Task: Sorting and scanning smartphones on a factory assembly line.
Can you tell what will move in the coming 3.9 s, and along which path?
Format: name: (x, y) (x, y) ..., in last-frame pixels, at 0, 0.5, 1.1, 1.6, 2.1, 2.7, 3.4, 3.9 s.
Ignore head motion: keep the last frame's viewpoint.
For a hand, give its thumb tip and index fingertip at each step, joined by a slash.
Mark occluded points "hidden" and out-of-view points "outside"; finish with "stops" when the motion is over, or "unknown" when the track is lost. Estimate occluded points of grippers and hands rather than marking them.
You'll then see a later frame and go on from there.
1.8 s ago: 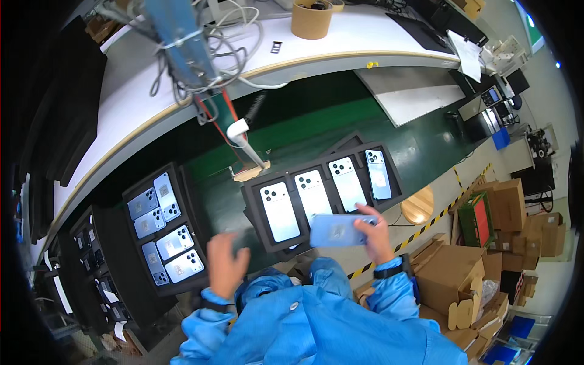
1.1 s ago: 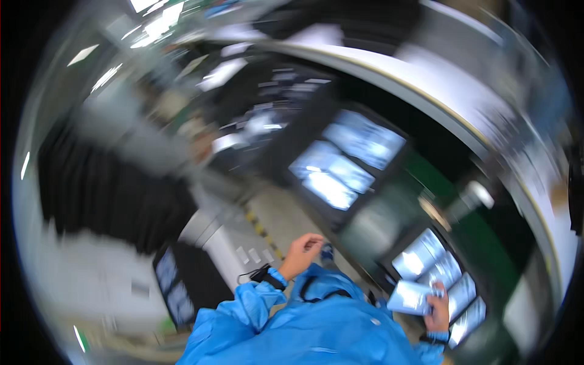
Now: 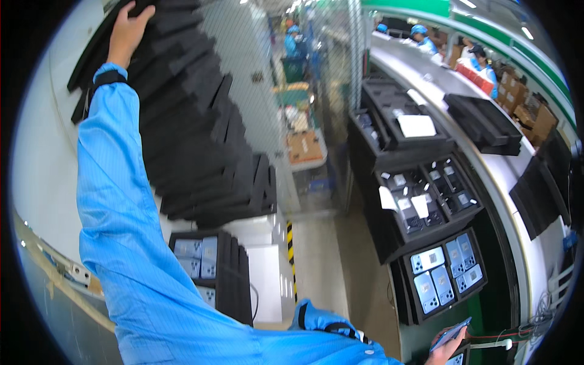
light blue smartphone: (450, 335) (447, 333) outside outside outside outside outside outside
light blue smartphone: (426, 292) (426, 292) (426, 292) (426, 292) (426, 292) (426, 292) (422, 294) (412, 271)
light blue smartphone: (443, 285) (443, 285) (443, 285) (443, 285) (443, 285) (443, 285) (443, 285) (428, 275)
black four-slot foam tray: hidden hidden (566, 167) (554, 224) outside outside stops
left hand: (153, 8)/(138, 4) (243, 200)/(246, 195) unknown
right hand: (466, 327)/(463, 322) (464, 327)/(457, 327) outside outside unknown

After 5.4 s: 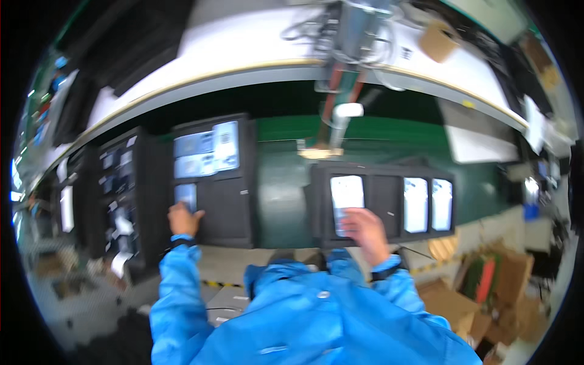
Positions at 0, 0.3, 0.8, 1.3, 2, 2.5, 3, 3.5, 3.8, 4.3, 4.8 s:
light blue smartphone: (185, 201) (184, 190) (373, 231) (386, 205) (394, 213) hidden hidden hidden hidden hidden hidden
light blue smartphone: (226, 146) (226, 146) (226, 146) (226, 146) (226, 146) (226, 146) (226, 146) (226, 146) (226, 146) (246, 136) (420, 219)
light blue smartphone: (194, 165) (194, 165) (194, 165) (194, 165) (194, 165) (194, 165) (194, 165) (194, 165) (194, 165) (194, 165) (209, 164)
black notched foam tray: hidden hidden hidden hidden (70, 55) (357, 245) (429, 209) (394, 200) (398, 200) stops
left hand: (202, 210)/(185, 201) (186, 199)/(181, 192) (334, 248)/(346, 238) (112, 62)/(96, 47) (59, 178)/(43, 193) (226, 260)/(221, 259) (368, 254)/(392, 239) (338, 221)/(318, 205) (262, 240)/(259, 232) (219, 215)/(215, 207) (224, 175)/(223, 151)
right hand: (358, 215)/(350, 213) (338, 236)/(334, 232) (380, 230)/(381, 216) (387, 215)/(396, 196) (380, 209)/(379, 203) (462, 208)/(442, 198) (478, 208)/(482, 200) (456, 200)/(464, 191) (306, 162)/(304, 150) (247, 129)/(264, 114) (427, 225)/(431, 218)

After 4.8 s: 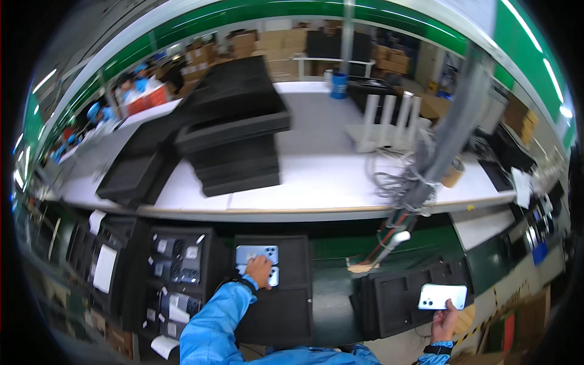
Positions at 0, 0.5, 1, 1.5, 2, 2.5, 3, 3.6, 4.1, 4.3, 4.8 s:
light blue smartphone: (443, 297) (463, 297) (460, 274) stops
light blue smartphone: (259, 276) (286, 275) (399, 304) stops
light blue smartphone: (256, 254) (256, 254) (256, 254) (256, 254) (261, 252) (401, 313) (439, 278) (442, 283) stops
wide black two-compartment foam tray: (272, 288) (272, 288) (272, 288) (272, 288) (272, 288) (272, 288) (263, 287) (261, 353) (114, 228) (121, 148) (139, 149)
left hand: (270, 286)/(270, 265) (286, 272)/(282, 264) (390, 300)/(386, 282) (296, 302)/(286, 293) (258, 258)/(260, 244) (385, 328)/(385, 318) (289, 330)/(274, 340) outside (120, 314)/(115, 303) (97, 199)/(104, 200) (287, 335)/(284, 316)
right hand: (447, 301)/(448, 296) (461, 305)/(461, 303) (459, 287)/(450, 288) (466, 279)/(473, 277) (456, 310)/(459, 306) (393, 318)/(402, 302) (440, 282)/(445, 264) (382, 292)/(378, 287) (366, 313)/(362, 306) (364, 325)/(362, 319) (316, 337)/(314, 331)

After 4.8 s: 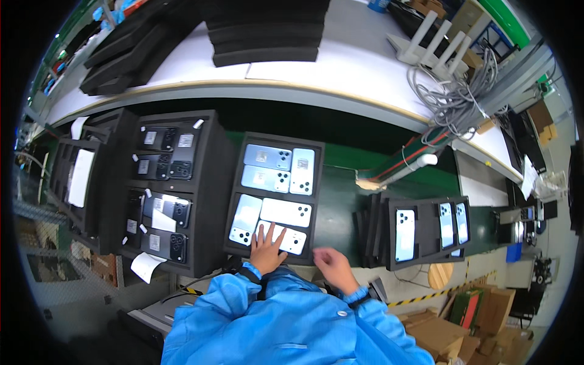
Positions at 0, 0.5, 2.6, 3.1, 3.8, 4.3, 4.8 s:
light blue smartphone: (281, 238) (277, 244) (283, 242) (283, 242) (283, 242) (278, 240) (347, 248)
light blue smartphone: (286, 213) (283, 214) (430, 231) (430, 231) hidden hidden hidden
light blue smartphone: (245, 219) (245, 219) (245, 219) (245, 219) (245, 219) (251, 209) (272, 195)
black notched foam tray with green sticker: hidden hidden outside (164, 33) (445, 229) (446, 223) (446, 223)
left hand: (284, 252)/(283, 229) (271, 251)/(273, 235) outside (118, 191)/(125, 180) (390, 227)/(388, 203) (259, 217)/(248, 200) (254, 197)/(248, 176)
right hand: (318, 257)/(317, 250) (273, 206)/(274, 200) (424, 247)/(422, 246) (414, 239)/(412, 235) (482, 262)/(481, 260) (275, 242)/(276, 226) (348, 251)/(346, 247)

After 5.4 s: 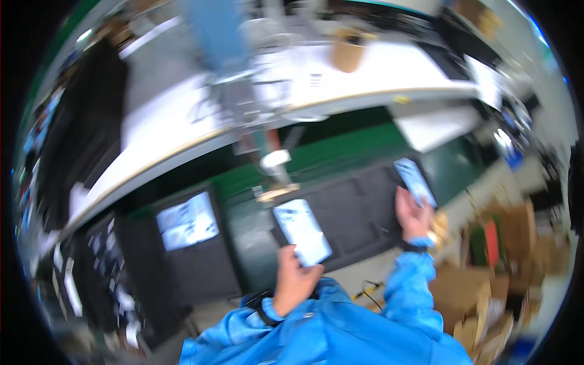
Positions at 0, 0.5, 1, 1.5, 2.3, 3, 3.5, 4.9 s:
light blue smartphone: (203, 215) (203, 215) (223, 202) (330, 253) (396, 201) (396, 201) (396, 201) hidden
light blue smartphone: (180, 236) (180, 236) (193, 229) (189, 245) (360, 219) (360, 219) (360, 219) hidden
black notched foam tray with green sticker: (354, 214) (354, 214) (354, 214) (354, 214) (367, 210) (368, 193) (367, 218) hidden
black notched foam tray: hidden hidden hidden hidden hidden (58, 104) (50, 128) (364, 204)
left hand: (315, 264)/(296, 246) (212, 254)/(208, 249) (191, 231)/(175, 224) (181, 260)/(181, 253) (325, 236)/(305, 217) (159, 272)/(146, 263) (52, 153)/(39, 142) (227, 290)/(209, 288)
right hand: (426, 196)/(416, 189) (223, 224)/(223, 221) (220, 206)/(229, 198) (332, 256)/(332, 254) (431, 191)/(442, 183) (426, 176)/(430, 167) (346, 282)/(348, 274) (204, 259)/(201, 247)

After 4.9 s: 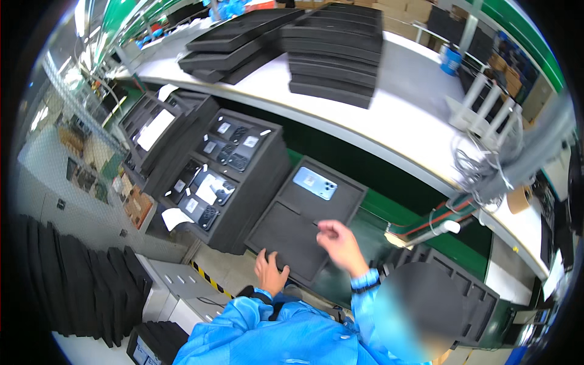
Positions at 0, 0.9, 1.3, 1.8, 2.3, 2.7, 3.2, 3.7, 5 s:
light blue smartphone: (315, 183) (355, 222) (368, 220) (294, 260) (281, 273) (284, 279) (218, 304) (253, 314) (481, 314)
light blue smartphone: hidden hidden outside outside outside outside outside outside (453, 302)
wide black two-compartment foam tray: (306, 221) (304, 234) (134, 280) hidden hidden hidden hidden hidden hidden
left hand: (287, 267)/(274, 252) (261, 267)/(255, 258) (113, 358)/(104, 344) unknown
right hand: (322, 235)/(325, 224) (361, 213)/(369, 212) (377, 204)/(368, 193) (301, 244)/(294, 236) (289, 263)/(284, 255) (288, 266)/(283, 260) (214, 291)/(216, 285) (260, 303)/(269, 288) (475, 320)/(485, 317)

